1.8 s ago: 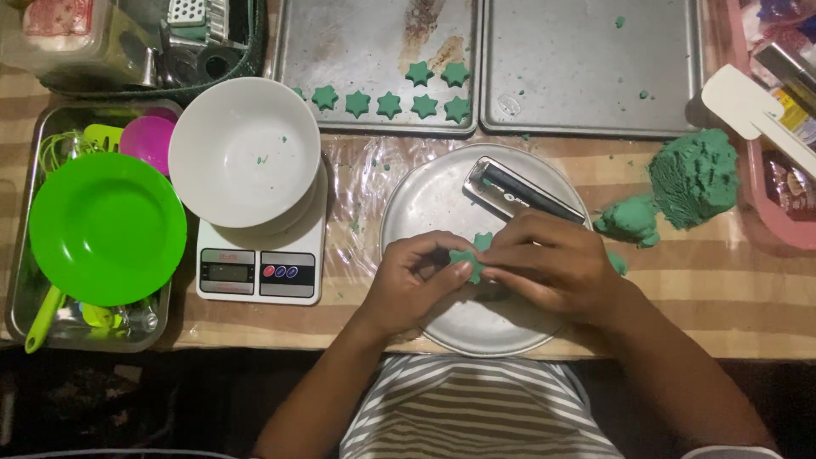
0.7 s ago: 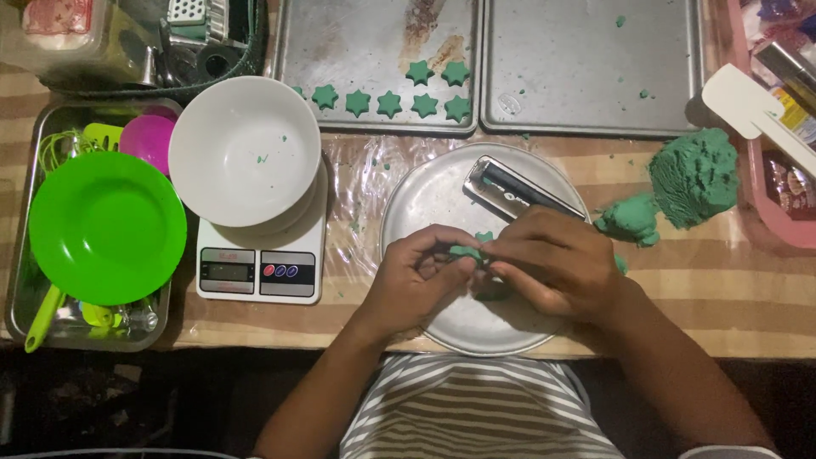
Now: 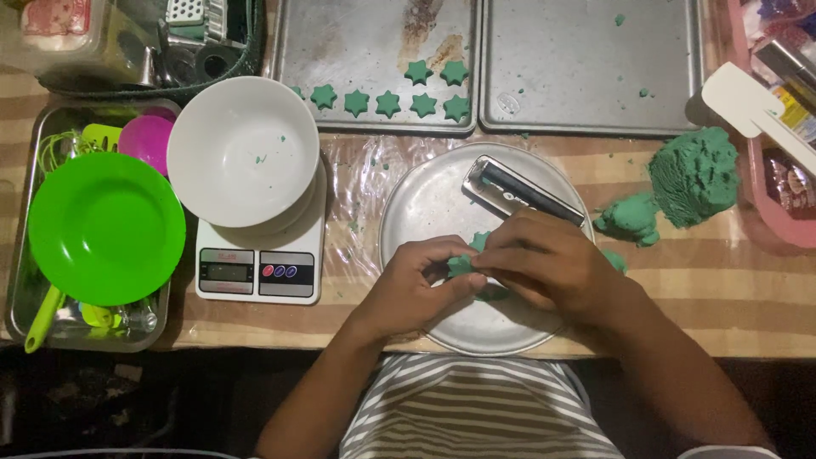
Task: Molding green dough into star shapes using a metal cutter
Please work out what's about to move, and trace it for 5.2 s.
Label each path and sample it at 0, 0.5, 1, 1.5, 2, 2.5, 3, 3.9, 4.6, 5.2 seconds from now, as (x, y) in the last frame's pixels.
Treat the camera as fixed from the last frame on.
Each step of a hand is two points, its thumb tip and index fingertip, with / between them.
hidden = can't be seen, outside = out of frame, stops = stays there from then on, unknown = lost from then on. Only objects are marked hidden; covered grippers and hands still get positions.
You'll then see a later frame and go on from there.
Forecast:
green dough star: (460, 266) (463, 251) (465, 268) (464, 263) (466, 263) (455, 231) hidden hidden (387, 68) (387, 68)
green dough star: (481, 241) (481, 241) (481, 241) (481, 241) (481, 241) (481, 241) (481, 241) (481, 241) (484, 255) (487, 213)
small green dough scrap: hidden hidden hidden hidden hidden (474, 259) (474, 259) (474, 259) (491, 237) (506, 219)
left hand: (483, 277)/(489, 264) (471, 262)/(471, 251) (476, 279)/(470, 274) (476, 277)/(468, 276) (478, 273)/(470, 272) (471, 246)/(459, 229) (374, 84)/(392, 83) (399, 67)/(403, 33) (482, 271)/(482, 249) (494, 231)/(477, 198)
right hand: (482, 266)/(474, 268) (484, 260)/(480, 253) (486, 268)/(478, 266) (489, 264)/(482, 259) (489, 268)/(481, 263) (498, 255)/(496, 235) (501, 250)/(503, 225) (503, 256)/(530, 240) (550, 209)/(554, 182) (485, 240)/(492, 215)

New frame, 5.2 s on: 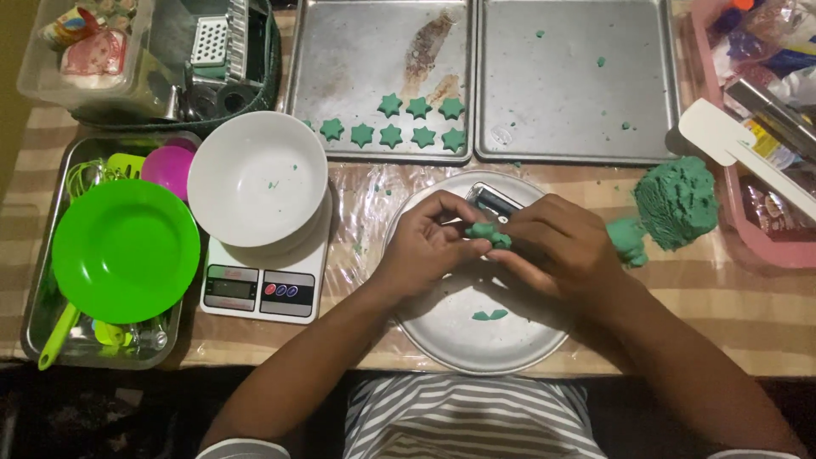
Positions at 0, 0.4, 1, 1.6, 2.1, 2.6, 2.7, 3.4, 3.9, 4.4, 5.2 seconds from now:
green dough star: (482, 232) (481, 229) (485, 240) (486, 249) (490, 251) (491, 243) (490, 243) (494, 247) (495, 241) stops
small green dough scrap: (501, 240) (515, 251) (494, 265) stops
left hand: (491, 251)/(474, 221) (486, 247)/(478, 214) (487, 254)/(483, 222) (485, 260)/(482, 217) (486, 261)/(482, 218) (489, 258)/(479, 219) (489, 256)/(478, 219) (492, 269)/(487, 217) (491, 258)/(488, 223) (489, 250)/(494, 225) (485, 251)/(479, 211)
right hand: (482, 258)/(488, 236) (499, 263)/(498, 250) (506, 255)/(496, 242) (498, 255)/(491, 253) (506, 264)/(503, 255) (500, 275)/(514, 244) (507, 264)/(515, 252) (504, 260)/(494, 248) (507, 246)/(497, 242) (499, 248)/(493, 239) (501, 248)/(495, 248)

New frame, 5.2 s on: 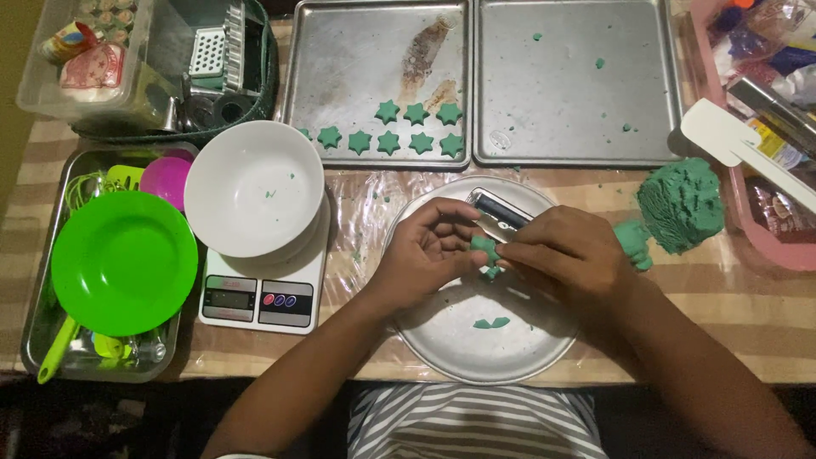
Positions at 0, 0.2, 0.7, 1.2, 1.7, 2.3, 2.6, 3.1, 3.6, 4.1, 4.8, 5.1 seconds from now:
green dough star: (485, 247) (481, 247) (480, 246) (483, 253) (483, 249) (485, 261) (485, 257) (483, 258) (479, 253) (483, 257) stops
left hand: (483, 258)/(475, 217) (485, 260)/(478, 213) (484, 262)/(477, 214) (490, 272)/(483, 218) (488, 263)/(483, 231) (491, 278)/(487, 224) (490, 271)/(484, 218) (490, 275)/(482, 217) (489, 273)/(479, 212) (489, 278)/(479, 213) (495, 293)/(489, 228) (492, 269)/(485, 233)

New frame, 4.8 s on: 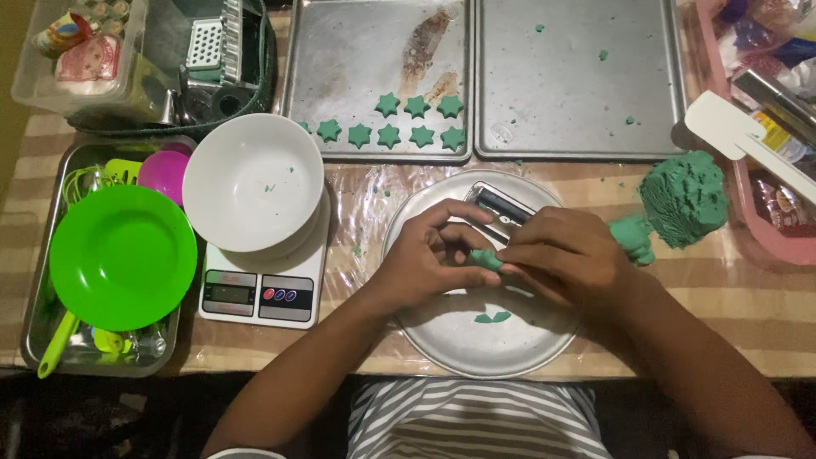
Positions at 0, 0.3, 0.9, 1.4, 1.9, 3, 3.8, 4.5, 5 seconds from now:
green dough star: (486, 259) (486, 257) (492, 257) hidden hidden (358, 100) stops
metal cutter with black handle: (504, 212) (504, 212) (504, 212) (504, 212) (504, 212) (513, 219) (529, 196) (529, 193) (503, 238)
left hand: (498, 287)/(492, 222) (495, 263)/(488, 226) (494, 260)/(499, 243) (424, 199)/(436, 162) (332, 88)/(370, 95) (490, 196)/(493, 170) (459, 208)/(450, 191) (545, 274)/(514, 220) (496, 227)/(493, 206)
right hand: (497, 264)/(494, 260) (494, 263)/(496, 249) (495, 255)/(492, 250) (502, 261)/(508, 230) (482, 281)/(508, 242) (510, 215)/(519, 204) (555, 186)/(547, 159) (545, 181)/(536, 151) (521, 238)/(500, 212)

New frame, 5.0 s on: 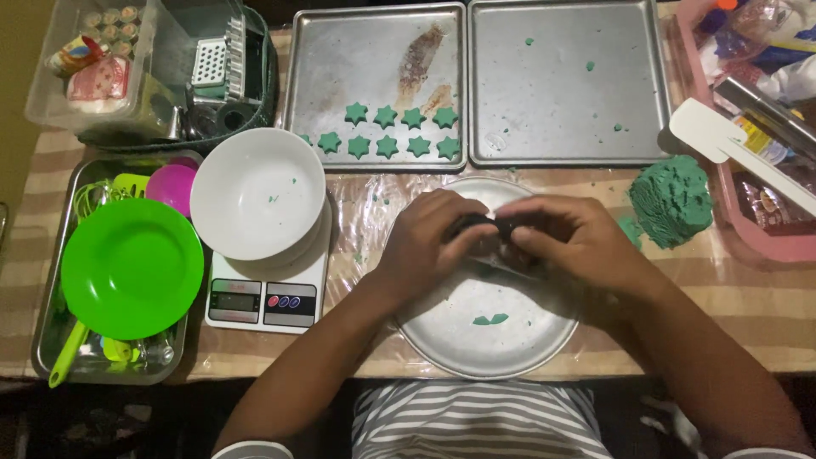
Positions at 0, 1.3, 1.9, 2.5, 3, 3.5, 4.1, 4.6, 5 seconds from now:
metal cutter with black handle: (497, 242) (468, 203) (471, 212) (476, 211) (476, 191) (494, 219) (498, 227) stops
left hand: (490, 232)/(487, 212) (444, 187)/(436, 179) (462, 202)/(449, 193) (455, 202)/(444, 189) (424, 172)/(429, 173) (444, 181)/(453, 185) (454, 186)/(464, 193) stops
right hand: (515, 242)/(494, 218) (798, 171)/(695, 156) (791, 149)/(715, 161) (490, 253)/(505, 207) (508, 239)/(537, 178) (524, 265)/(526, 230) (514, 281)/(524, 251) (523, 296)/(532, 267) (532, 292)/(535, 256)

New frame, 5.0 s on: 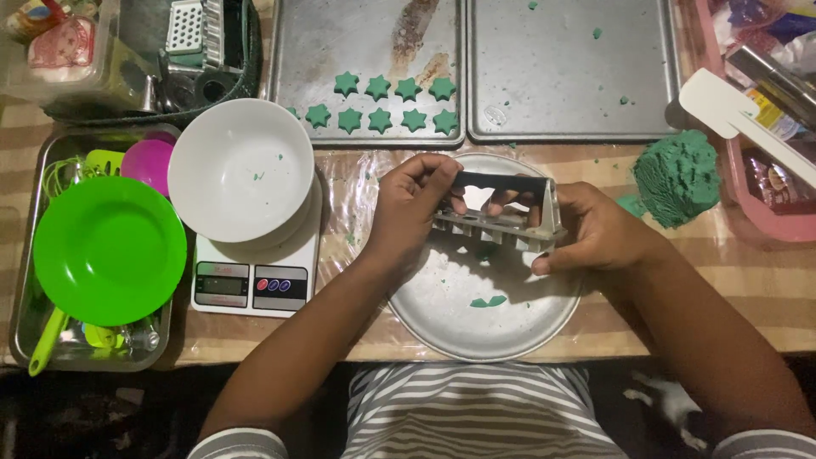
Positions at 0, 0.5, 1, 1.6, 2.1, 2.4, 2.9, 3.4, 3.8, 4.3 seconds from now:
green dough star: hidden (523, 255) (524, 257) (495, 270) (495, 270) (495, 270) (495, 270) (489, 268) (490, 265) (504, 206)
metal cutter with black handle: (496, 209) (492, 208) (493, 209) (488, 186) (498, 197) (506, 211) (480, 179) (486, 192) (483, 179) (490, 177)
left hand: (453, 162)/(462, 168) (452, 161)/(458, 167) (451, 162)/(458, 169) (433, 150)/(442, 158) (449, 159)/(457, 165) (455, 167)/(465, 177) (451, 163)/(450, 158) (478, 190)/(459, 196) (479, 186)/(457, 165) (495, 218)/(486, 181)
right hand: (533, 273)/(537, 236) (523, 278)/(527, 245) (527, 274)/(535, 243) (522, 265)/(512, 208) (555, 277)/(538, 230) (583, 256)/(545, 231) (540, 211)/(555, 206) (490, 291)/(505, 265) (500, 273)/(493, 266) (515, 216)/(522, 202)

